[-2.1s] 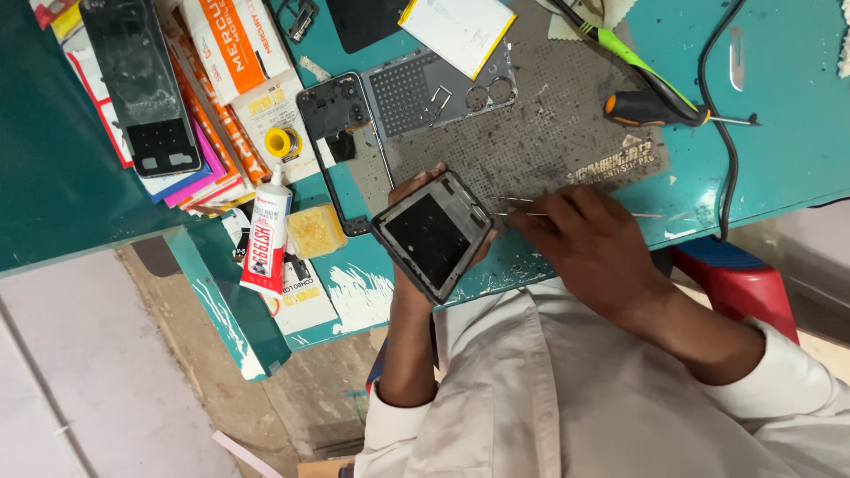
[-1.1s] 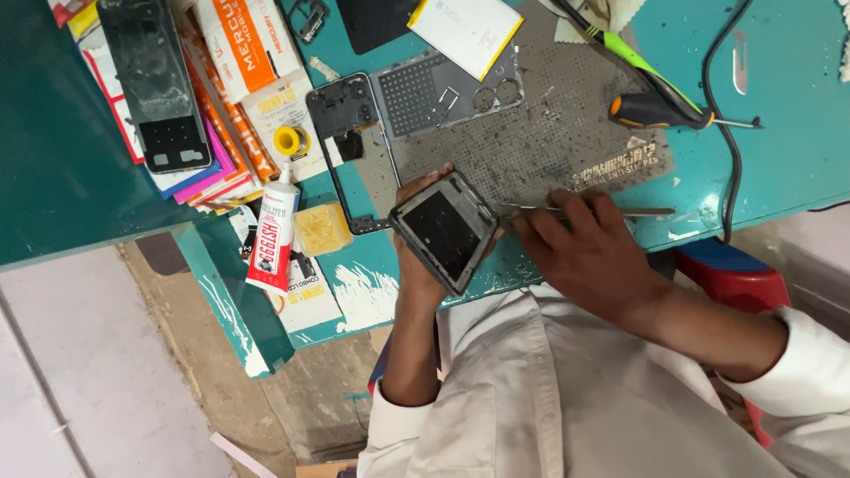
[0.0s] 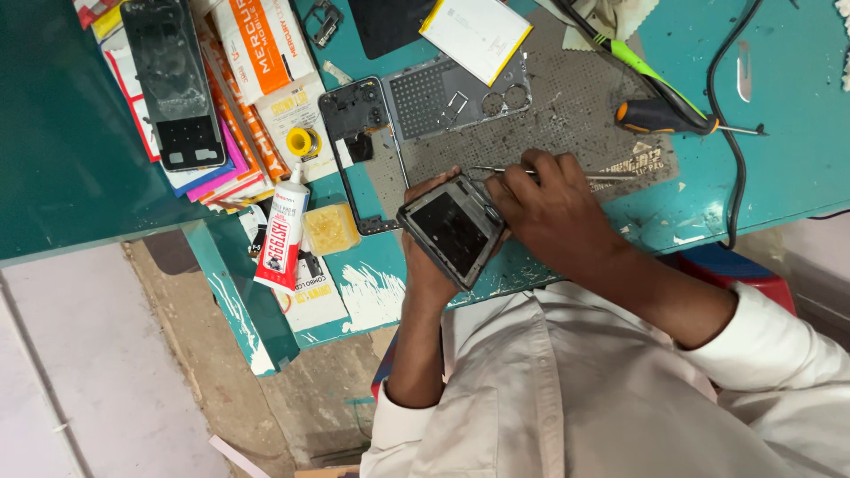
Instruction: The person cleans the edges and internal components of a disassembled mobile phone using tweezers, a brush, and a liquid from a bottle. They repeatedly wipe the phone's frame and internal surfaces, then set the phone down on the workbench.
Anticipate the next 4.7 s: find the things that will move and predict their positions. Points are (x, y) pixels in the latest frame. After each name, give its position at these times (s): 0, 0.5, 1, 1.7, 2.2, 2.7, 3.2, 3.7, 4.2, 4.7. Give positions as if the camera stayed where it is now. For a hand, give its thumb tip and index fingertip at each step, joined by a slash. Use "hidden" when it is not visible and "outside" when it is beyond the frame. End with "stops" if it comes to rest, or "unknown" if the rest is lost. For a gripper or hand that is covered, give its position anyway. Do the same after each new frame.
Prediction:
silver and black phone chassis: (452, 230) (453, 227) (448, 226) (454, 231) (452, 233) (450, 239) (476, 268) (444, 238) (440, 231) (444, 231)
metal tweezers: (554, 174) (558, 179) (567, 189) (580, 202) (550, 190) (591, 211) (593, 195) (584, 198) (552, 170) (562, 172)
left hand: (509, 233)/(458, 181) (509, 230)/(464, 183) (505, 231)/(452, 177) (509, 234)/(456, 183) (508, 234)/(458, 184) (502, 236)/(450, 185) (483, 233)/(460, 215) (499, 231)/(447, 185) (503, 235)/(462, 186) (505, 233)/(459, 181)
right hand: (511, 214)/(495, 178) (515, 219)/(498, 183) (527, 231)/(511, 200) (528, 234)/(512, 203) (510, 221)/(493, 185) (548, 249)/(524, 218) (540, 245)/(527, 218) (534, 241)/(520, 210) (513, 210)/(495, 181) (522, 215)/(502, 184)

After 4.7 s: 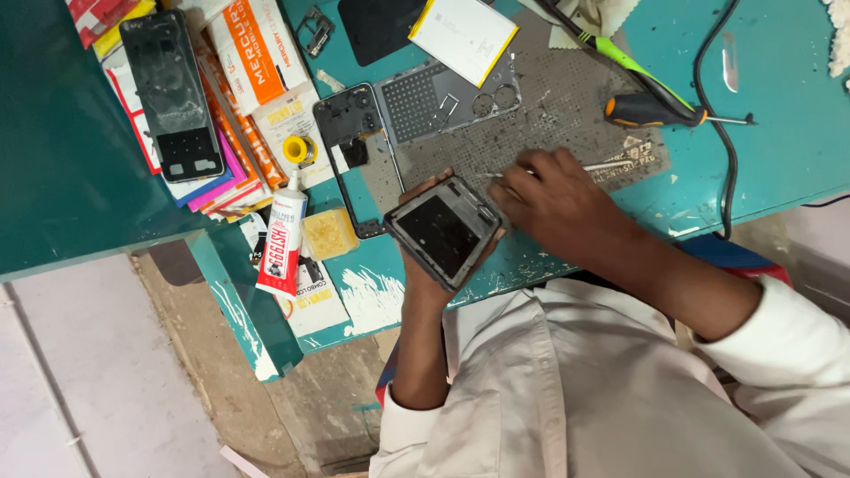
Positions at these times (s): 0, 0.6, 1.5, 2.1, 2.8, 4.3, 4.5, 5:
silver and black phone chassis: (444, 232) (444, 233) (448, 226) (448, 224) (448, 232) (428, 309) (406, 311) (428, 313)
metal tweezers: (558, 170) (580, 195) (552, 166) (537, 157) (556, 158) stops
green and black toothbrush: (619, 56) (619, 56) (619, 56) (619, 56) (619, 56) (530, 211) (573, 221) (529, 200)
left hand: (504, 232)/(456, 183) (503, 232)/(454, 181) (504, 229)/(471, 188) (505, 229)/(464, 180) (504, 225)/(439, 181) (518, 250)/(397, 233) (473, 250)/(381, 235) (519, 252)/(399, 245)
right hand: (521, 214)/(499, 184) (546, 236)/(514, 215) (508, 202)/(489, 179) (496, 190)/(472, 168) (530, 178)/(515, 161) (573, 229)/(536, 189) (620, 240)/(578, 199) (589, 229)/(548, 182)

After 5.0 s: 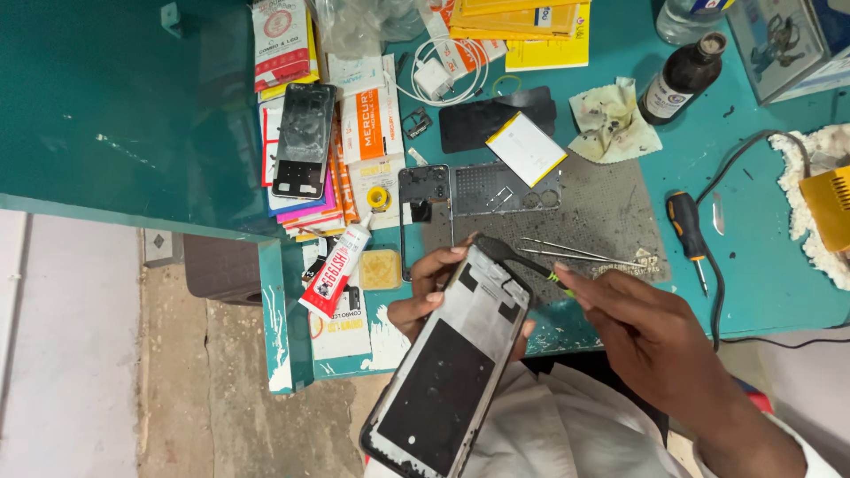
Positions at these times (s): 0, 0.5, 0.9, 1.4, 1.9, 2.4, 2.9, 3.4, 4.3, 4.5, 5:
silver and black phone chassis: (450, 357) (442, 361) (401, 345) (423, 351) (459, 309) (524, 304) (589, 252) (537, 256) (392, 259) (387, 280) (376, 290)
green and black toothbrush: (555, 279) (554, 283) (591, 311) (563, 286) (672, 250) (684, 256) (761, 256) (717, 255) (616, 211) stops
left hand: (539, 322)/(441, 290) (529, 326)/(434, 289) (494, 311)/(417, 260) (523, 333)/(426, 278) (542, 299)/(451, 251) (504, 266)/(495, 228) (480, 258)/(437, 218) (541, 335)/(525, 285) (413, 278)/(380, 247) (407, 300)/(362, 264) (396, 312)/(343, 270)
right hand: (598, 322)/(570, 272) (604, 325)/(569, 276) (636, 339)/(604, 291) (594, 317)/(574, 272) (677, 281)/(666, 248) (622, 292)/(621, 273) (681, 266)/(685, 257) (641, 273)/(644, 257) (629, 234)/(633, 200) (602, 290)/(610, 255) outside

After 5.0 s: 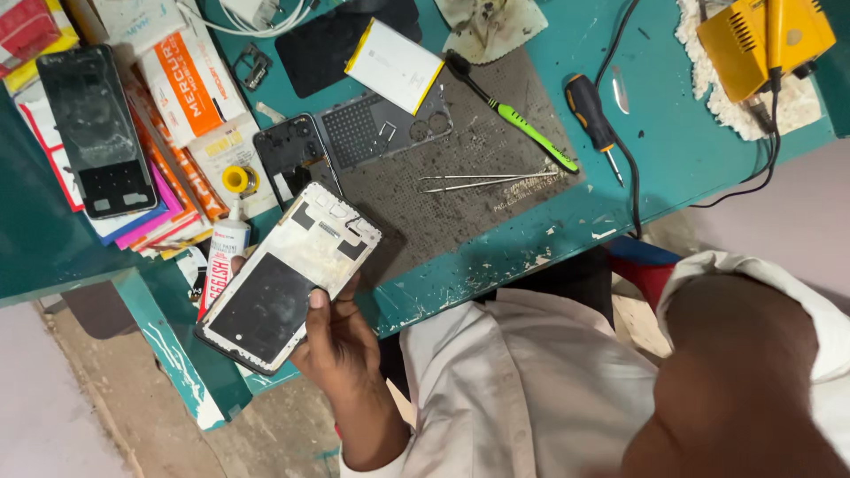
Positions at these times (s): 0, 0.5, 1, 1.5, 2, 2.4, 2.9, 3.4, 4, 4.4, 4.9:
silver and black phone chassis: (291, 276) (397, 229) (426, 253) (425, 248) (453, 214) (454, 198) (449, 206) (450, 203) (453, 201) (458, 204) (465, 194)
left hand: (319, 294)/(247, 266) (411, 302)/(343, 215) (392, 355)/(391, 192) (418, 334)/(399, 211) (500, 268)/(425, 179) (500, 250)/(424, 167) (492, 257)/(420, 169) (494, 252)/(422, 170) (499, 255)/(427, 170) (506, 253)/(427, 177) (511, 246)/(437, 173)
right hand: outside/(545, 474) (484, 190)/(475, 167) (486, 187)/(473, 177) (485, 197)/(474, 178) (535, 152)/(535, 144) (534, 139)/(533, 130) (528, 147)/(527, 139) (534, 140)/(534, 133) (533, 132)/(535, 131) (540, 106)/(547, 109) outside

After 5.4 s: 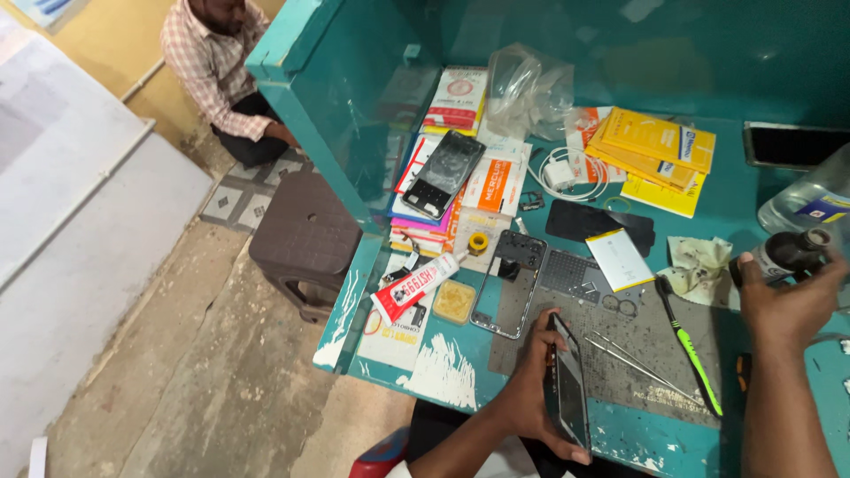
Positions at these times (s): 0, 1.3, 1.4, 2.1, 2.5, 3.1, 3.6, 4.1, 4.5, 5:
silver and black phone chassis: (567, 385) (556, 377) (554, 371) (519, 323) (540, 313) (565, 325) (559, 325) (555, 327) (556, 335) (537, 346)
brown bottle with label: (780, 259) (766, 350) (785, 379) (703, 385) (707, 394) (747, 430) (739, 428) (733, 427) (715, 401) (705, 378)
left hand: (581, 458)/(558, 346) (571, 448)/(542, 336) (565, 446)/(535, 331) (498, 388)/(511, 283) (481, 361)/(539, 265) (575, 401)/(534, 274) (570, 424)/(532, 279) (562, 418)/(528, 276) (555, 429)/(533, 281) (522, 307)/(535, 249)
right hand: (739, 250)/(824, 239) (732, 357)/(771, 352) (756, 380)/(782, 369) (640, 397)/(706, 360) (707, 424)/(698, 367) (716, 441)/(713, 430) (690, 440)/(685, 431) (689, 453)/(673, 433) (675, 421)/(663, 402) (673, 405)/(655, 375)

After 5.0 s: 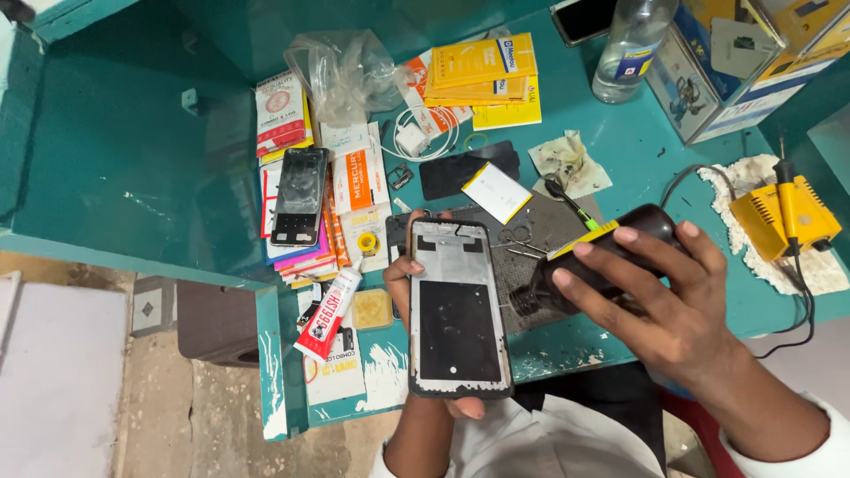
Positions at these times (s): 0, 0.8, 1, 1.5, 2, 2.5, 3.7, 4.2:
silver and black phone chassis: (457, 308) (452, 328) (455, 333) (453, 346) (466, 343) (493, 306) (502, 296) (507, 303)
brown bottle with label: (600, 260) (604, 250) (596, 242) (596, 216) (624, 155) (617, 147) stops
left hand: (425, 282)/(415, 222) (413, 280)/(424, 218) (416, 281)/(426, 219) (419, 291)/(433, 222) (436, 314)/(424, 243) (540, 351)/(474, 276) (550, 340)/(481, 278) (548, 343)/(490, 281)
right hand: (591, 295)/(562, 279) (586, 275)/(566, 262) (584, 265)/(559, 253) (585, 237)/(561, 222) (599, 181)/(635, 126) (572, 153)/(632, 103) (559, 272)/(564, 260) (552, 276)/(558, 261)

